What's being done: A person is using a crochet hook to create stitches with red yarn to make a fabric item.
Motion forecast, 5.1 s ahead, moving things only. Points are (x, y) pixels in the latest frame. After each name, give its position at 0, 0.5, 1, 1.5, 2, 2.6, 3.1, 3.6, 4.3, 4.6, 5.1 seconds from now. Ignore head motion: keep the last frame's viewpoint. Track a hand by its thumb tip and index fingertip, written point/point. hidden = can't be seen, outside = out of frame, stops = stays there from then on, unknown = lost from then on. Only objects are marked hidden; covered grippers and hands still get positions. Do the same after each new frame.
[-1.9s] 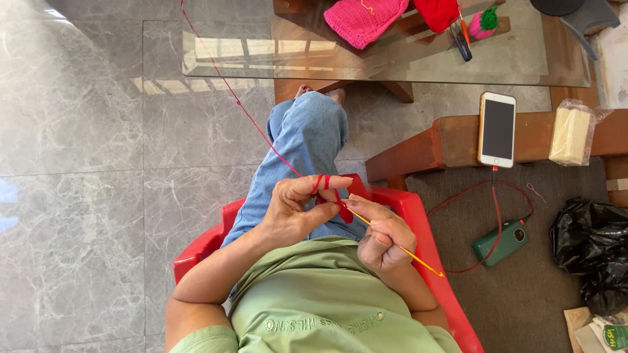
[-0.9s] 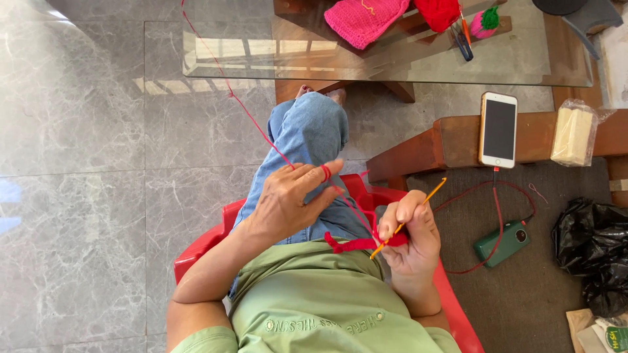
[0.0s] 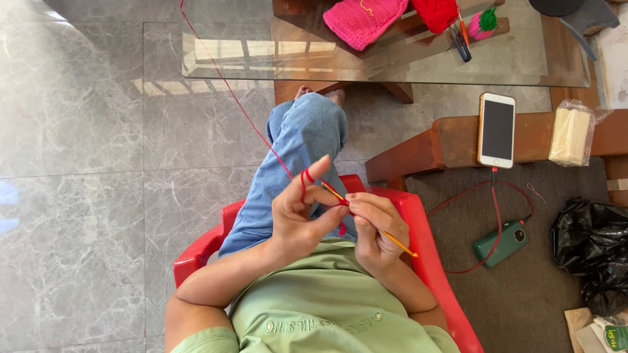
gold crochet hook: (371, 221) (389, 227) (396, 228) (373, 205) (389, 202) (391, 223) (379, 218) (388, 193) (397, 199) (399, 209) (380, 228)
red yarn crochet piece: (343, 208) (340, 202) (327, 217) (346, 205) (362, 205) (362, 209) (358, 201) (358, 204) (360, 209) (361, 209) (355, 207)
left hand: (346, 211)/(322, 158) (338, 206)/(315, 143) (326, 215)/(336, 168) (351, 213)/(339, 171) (352, 215)/(354, 178) (349, 215)/(345, 173) (345, 211)/(340, 172) (338, 199)/(338, 179) (339, 200)/(339, 184) (340, 197)/(340, 184) (336, 195)/(338, 177)
right hand: (356, 218)/(352, 207) (384, 230)/(370, 214) (401, 232)/(382, 222) (382, 209)/(367, 201) (402, 200)/(383, 196) (388, 233)/(380, 217) (379, 220)/(372, 206) (402, 192)/(386, 189) (410, 199)/(393, 196) (404, 206)/(390, 203) (369, 224)/(366, 213)

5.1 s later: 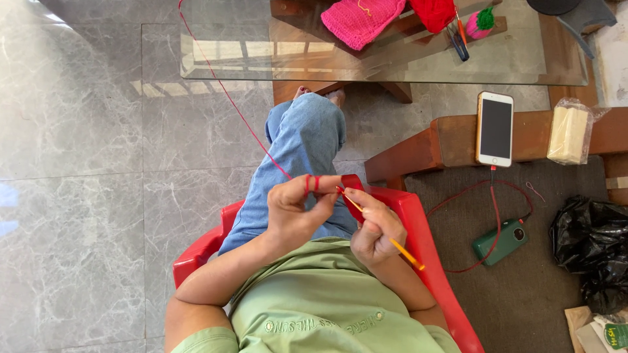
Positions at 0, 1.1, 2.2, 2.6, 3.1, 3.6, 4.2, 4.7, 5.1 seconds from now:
gold crochet hook: (379, 227) (387, 205) (492, 288) (416, 240) (381, 209) (370, 215) (366, 213) (398, 228) (398, 231)
red yarn crochet piece: (353, 207) (352, 210) (396, 269) (375, 252) (358, 225) (346, 214) (347, 212) (350, 217) (350, 223)
left hand: (334, 195)/(336, 177) (335, 198)/(333, 189) (342, 224)/(310, 217) (324, 200)/(305, 183) (323, 190)/(310, 175) (348, 213)/(332, 150) (341, 211)/(319, 143) (343, 214)/(328, 149) (339, 214)/(343, 169)
right hand: (367, 223)/(364, 212) (398, 206)/(381, 202) (510, 284)/(487, 292) (432, 230)/(413, 243) (389, 201)/(373, 208) (364, 213)/(355, 205) (367, 221)/(357, 208) (401, 228)/(390, 218) (402, 229)/(388, 222)

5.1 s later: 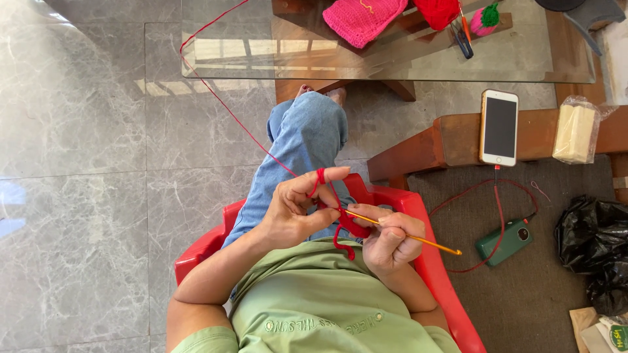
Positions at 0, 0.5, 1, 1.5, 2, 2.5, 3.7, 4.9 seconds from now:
gold crochet hook: (400, 231) (377, 223) (374, 220) (387, 239) (396, 229) (381, 204) (375, 244) (401, 215)
red yarn crochet piece: (351, 224) (353, 216) (344, 213) (340, 215) (327, 227) (352, 206) (361, 211) (360, 216)
left hand: (341, 214)/(344, 169) (351, 218)/(341, 163) (340, 208)/(331, 160) (337, 211)/(338, 170) (321, 223)/(342, 193) (349, 208)/(344, 175) (348, 219)/(322, 140) (335, 213)/(330, 148)
right hand: (404, 230)/(390, 222) (379, 225)/(369, 213) (377, 230)/(363, 213) (387, 247)/(375, 228) (407, 232)/(385, 225) (392, 205)/(374, 199) (362, 244)/(363, 231) (406, 214)/(389, 211)

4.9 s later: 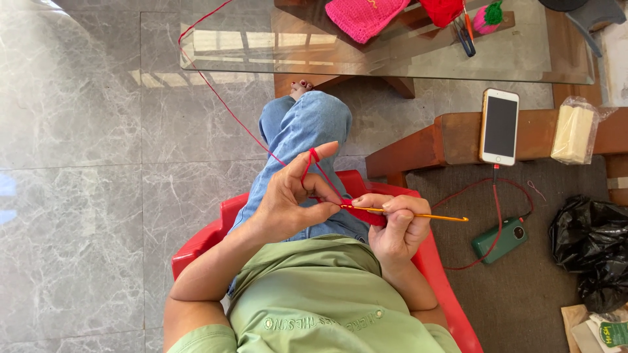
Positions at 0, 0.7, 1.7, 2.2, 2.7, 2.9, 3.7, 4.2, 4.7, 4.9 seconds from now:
gold crochet hook: (404, 213) (359, 223) (381, 213) (361, 216) (390, 233) (397, 234) (369, 219) (367, 216) (384, 233) (388, 236)
red yarn crochet piece: (363, 213) (348, 202) (355, 207) (348, 195) (346, 205) (344, 207) (349, 197) (346, 206) (342, 200) (335, 208)
left hand: (338, 210)/(334, 144) (341, 206)/(325, 140) (352, 218)/(340, 145) (351, 206)/(337, 150) (340, 207)/(334, 151) (342, 209)/(341, 157) (351, 209)/(345, 160) (342, 203)/(335, 151) (337, 199)/(335, 153) (332, 206)/(342, 163)
right hand: (410, 212)/(392, 209) (354, 229)/(351, 216) (383, 214)/(371, 205) (350, 214)/(348, 204) (388, 240)/(375, 222) (396, 239)/(382, 224) (355, 215)/(352, 202) (364, 225)/(353, 211) (383, 237)/(372, 220) (387, 242)/(374, 226)

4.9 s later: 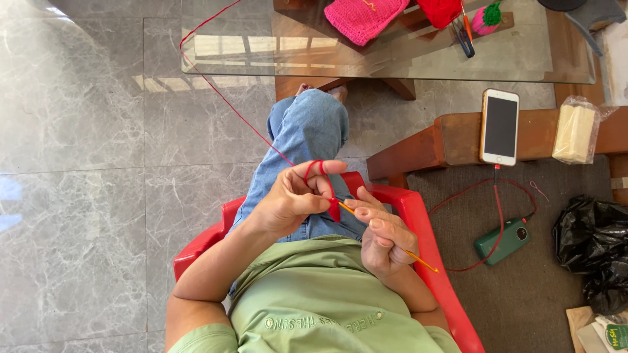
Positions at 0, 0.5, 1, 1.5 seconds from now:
gold crochet hook: (387, 236) (395, 238) (375, 208) (397, 210)
red yarn crochet piece: (334, 209) (327, 225) (351, 208) (370, 226)
left hand: (331, 207)/(341, 164) (322, 221)/(343, 192) (350, 211)/(345, 173) (328, 175)/(320, 170)
right hand: (385, 242)/(373, 226) (398, 246)/(378, 233) (385, 210)/(369, 202) (412, 199)/(394, 207)

